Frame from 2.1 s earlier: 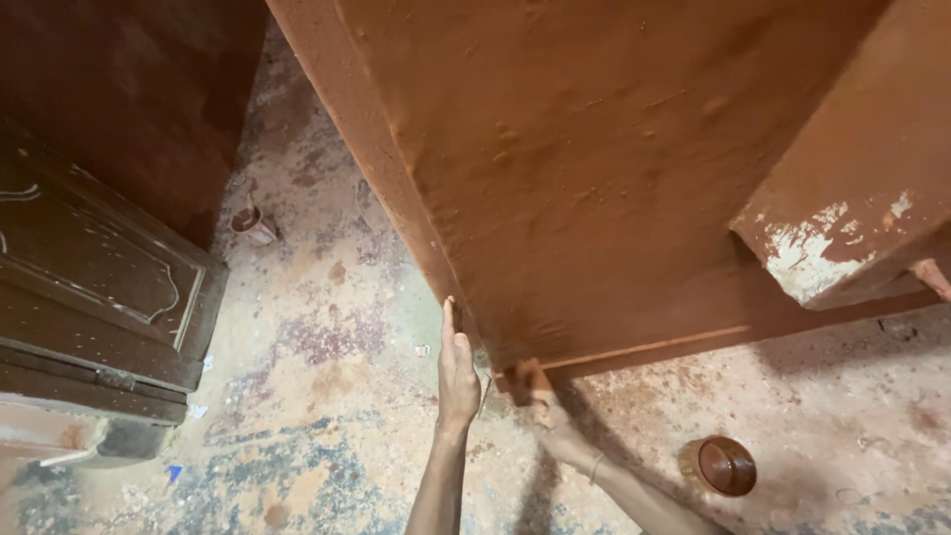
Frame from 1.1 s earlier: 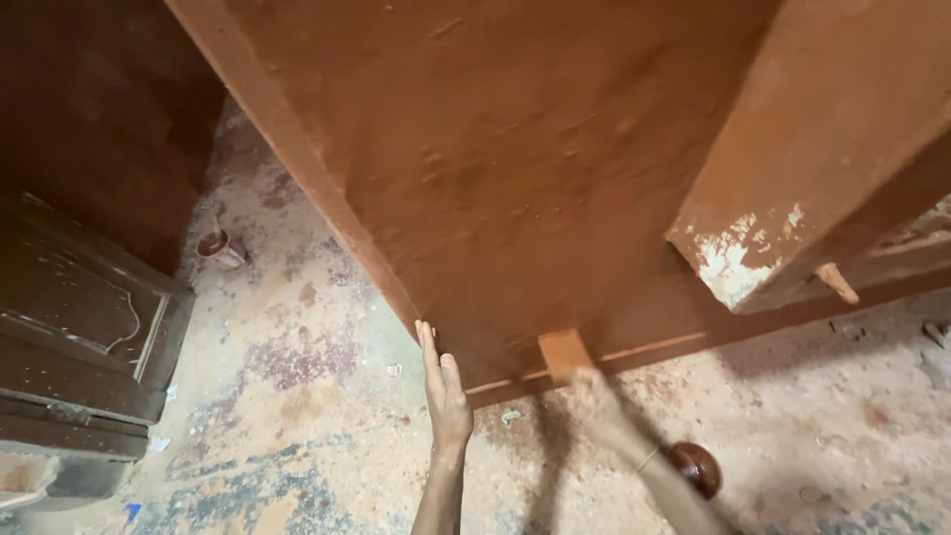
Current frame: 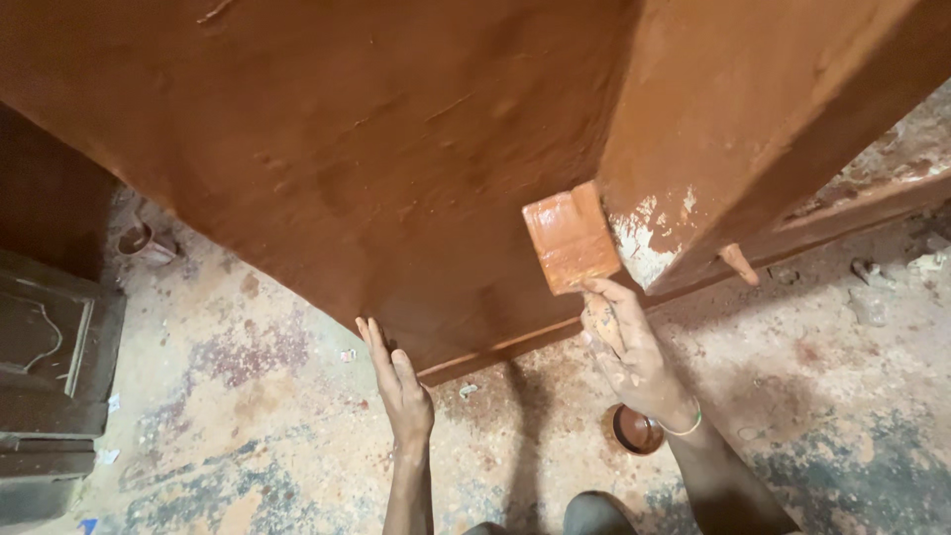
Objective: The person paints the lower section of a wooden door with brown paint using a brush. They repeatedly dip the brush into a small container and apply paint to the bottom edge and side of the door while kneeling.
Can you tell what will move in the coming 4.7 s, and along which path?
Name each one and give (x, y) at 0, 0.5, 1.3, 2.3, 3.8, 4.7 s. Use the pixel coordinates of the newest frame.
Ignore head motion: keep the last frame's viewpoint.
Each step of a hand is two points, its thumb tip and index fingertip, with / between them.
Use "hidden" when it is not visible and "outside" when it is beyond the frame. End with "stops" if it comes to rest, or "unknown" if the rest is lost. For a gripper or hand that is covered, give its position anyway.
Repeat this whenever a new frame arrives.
wide paint brush coated in brown paint: (581, 267) (574, 347) (518, 391) (603, 414) (616, 383) (471, 360)
left hand: (398, 349)/(370, 319) (386, 355)/(362, 329) (379, 369)/(358, 342) (552, 401)/(526, 354) (468, 396)/(429, 360) (394, 363)/(351, 327)
right hand: (595, 341)/(596, 292) (576, 379)/(571, 342) (515, 409)/(514, 378) (601, 452)/(627, 408) (636, 440)/(635, 413) (495, 411)/(488, 378)

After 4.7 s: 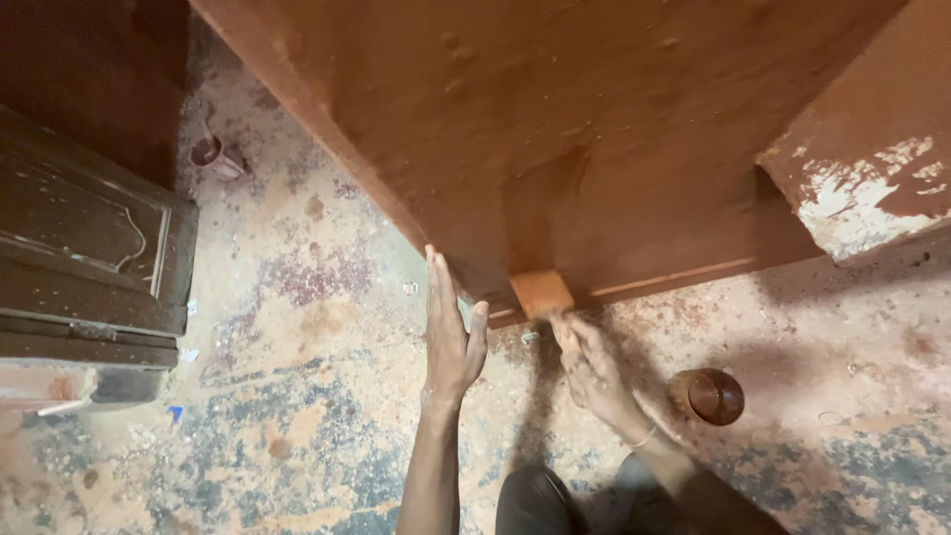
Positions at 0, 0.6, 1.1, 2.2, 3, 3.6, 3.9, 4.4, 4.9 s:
wide paint brush coated in brown paint: (550, 306) (515, 325) (577, 248) (657, 226) (762, 217) (666, 310) (689, 293) (628, 269) (627, 255)
left hand: (483, 301)/(436, 256) (452, 309)/(417, 261) (471, 305)/(427, 257) (515, 306)/(471, 256) (538, 299)/(493, 249) (528, 282)/(474, 235) (494, 225)/(435, 202) (485, 210)/(438, 188) (486, 214)/(442, 192)
right hand: (572, 364)/(566, 328) (535, 381)/(527, 338) (639, 348)/(628, 288) (686, 322)/(693, 264) (800, 326)/(803, 270) (684, 364)/(684, 345) (706, 361)/(708, 325) (643, 328)/(644, 289) (670, 343)/(664, 277)

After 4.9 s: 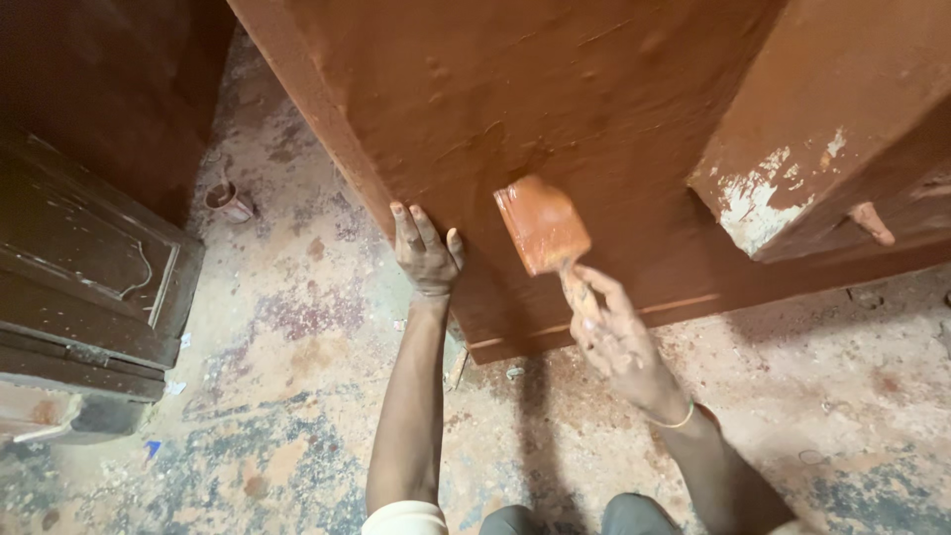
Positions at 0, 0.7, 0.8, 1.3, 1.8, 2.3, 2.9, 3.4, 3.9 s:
wide paint brush coated in brown paint: (556, 253) (528, 325) (535, 283) (578, 278) (686, 207) (692, 315) (565, 301) (770, 281) (674, 259)
right hand: (591, 325)/(585, 270) (541, 356)/(537, 322) (566, 323)/(553, 288) (597, 332)/(591, 296) (715, 286)/(708, 237) (688, 363)/(703, 330) (594, 346)/(588, 319) (736, 284)/(752, 261) (683, 305)/(681, 290)

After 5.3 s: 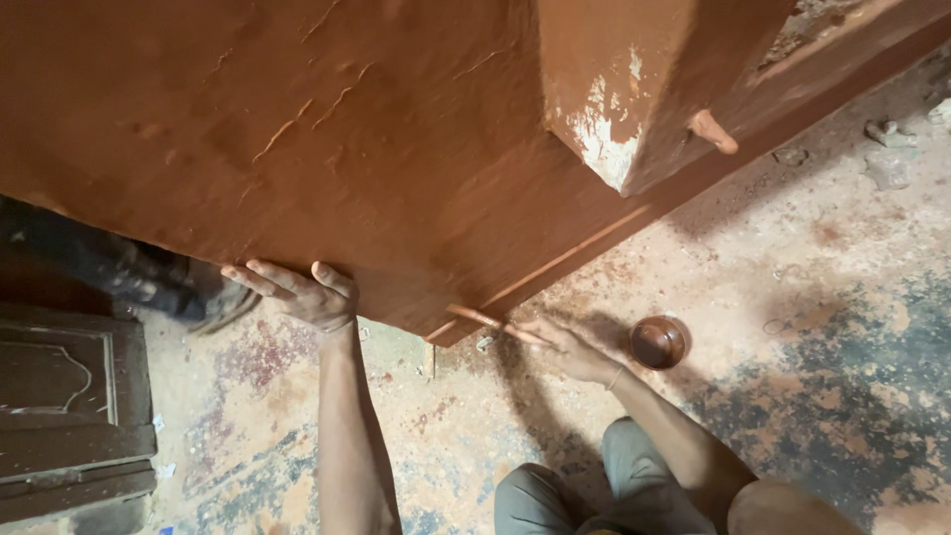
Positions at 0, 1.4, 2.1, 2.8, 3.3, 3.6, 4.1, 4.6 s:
wide paint brush coated in brown paint: (498, 325) (565, 244) (562, 227) (556, 206) (459, 211) (548, 168) (527, 281) (416, 153)
right hand: (537, 353)/(516, 333) (569, 283)/(574, 260) (545, 285)/(560, 276) (566, 277)/(563, 244) (527, 263)/(501, 231) (586, 267)/(586, 198) (554, 333)/(549, 286) (491, 272)/(472, 222)

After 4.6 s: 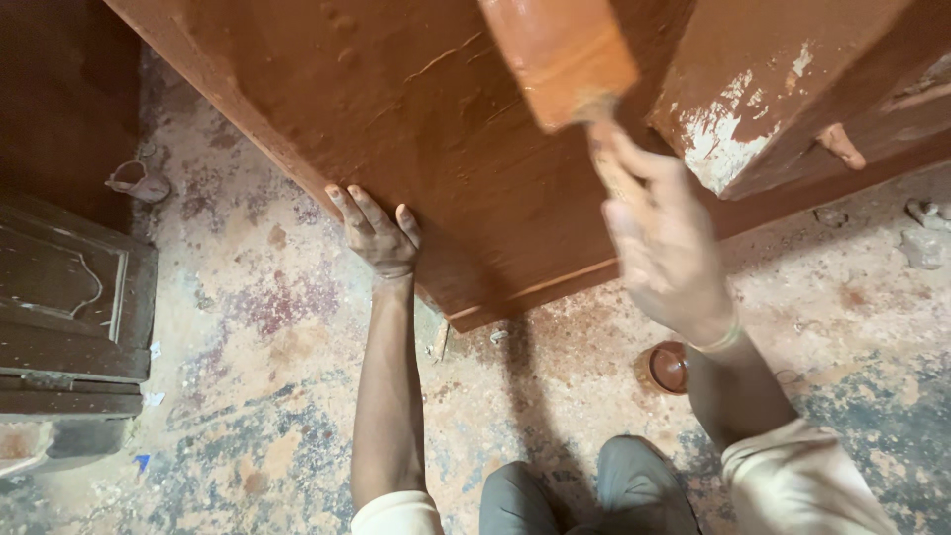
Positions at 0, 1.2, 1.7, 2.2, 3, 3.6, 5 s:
wide paint brush coated in brown paint: (582, 89) (482, 254) (450, 318) (420, 232) (487, 236) (538, 316) (624, 179)
left hand: (399, 206)/(354, 188) (400, 246)/(335, 217) (349, 292)/(341, 245) (373, 292)/(382, 249) (389, 299)/(388, 261) (404, 304)/(398, 272) (469, 323)/(455, 298)
right hand: (617, 211)/(613, 162) (515, 317)/(497, 279) (481, 361)/(460, 325) (481, 323)/(464, 272) (538, 313)/(531, 260) (552, 336)/(543, 320) (626, 268)/(636, 227)

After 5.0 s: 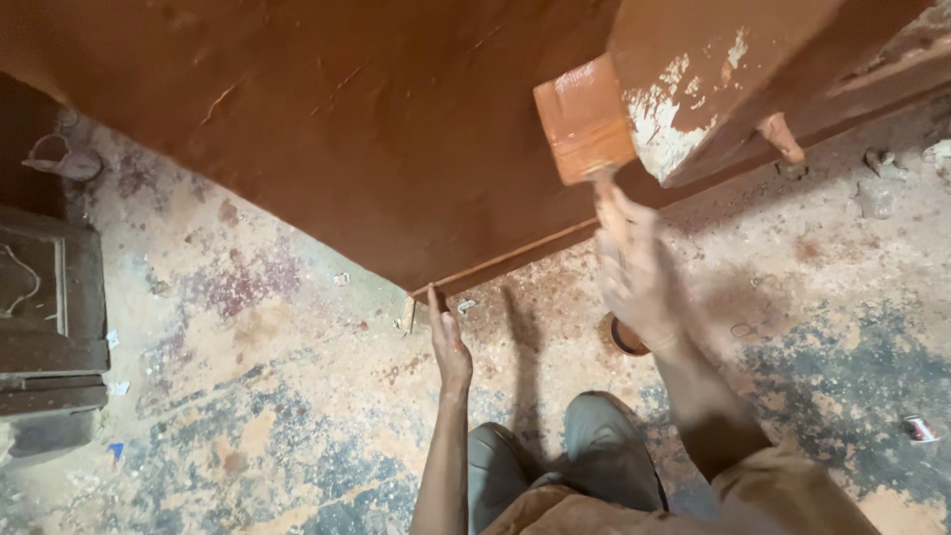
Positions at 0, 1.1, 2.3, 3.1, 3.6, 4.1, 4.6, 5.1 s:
wide paint brush coated in brown paint: (596, 156) (460, 314) (423, 212) (552, 141) (278, 247) (109, 277) (396, 289) (385, 281)
left hand: (446, 312)/(429, 285) (475, 341)/(483, 327) (432, 281)/(439, 233) (529, 201)/(517, 145) (319, 305)/(287, 267) (196, 318)/(177, 281) (404, 313)/(403, 297) (407, 334)/(390, 299)
right hand: (601, 249)/(610, 207) (535, 151)/(561, 102) (537, 152)/(561, 105) (535, 156)/(561, 111) (529, 152)/(551, 106) (529, 153)/(552, 106) stops

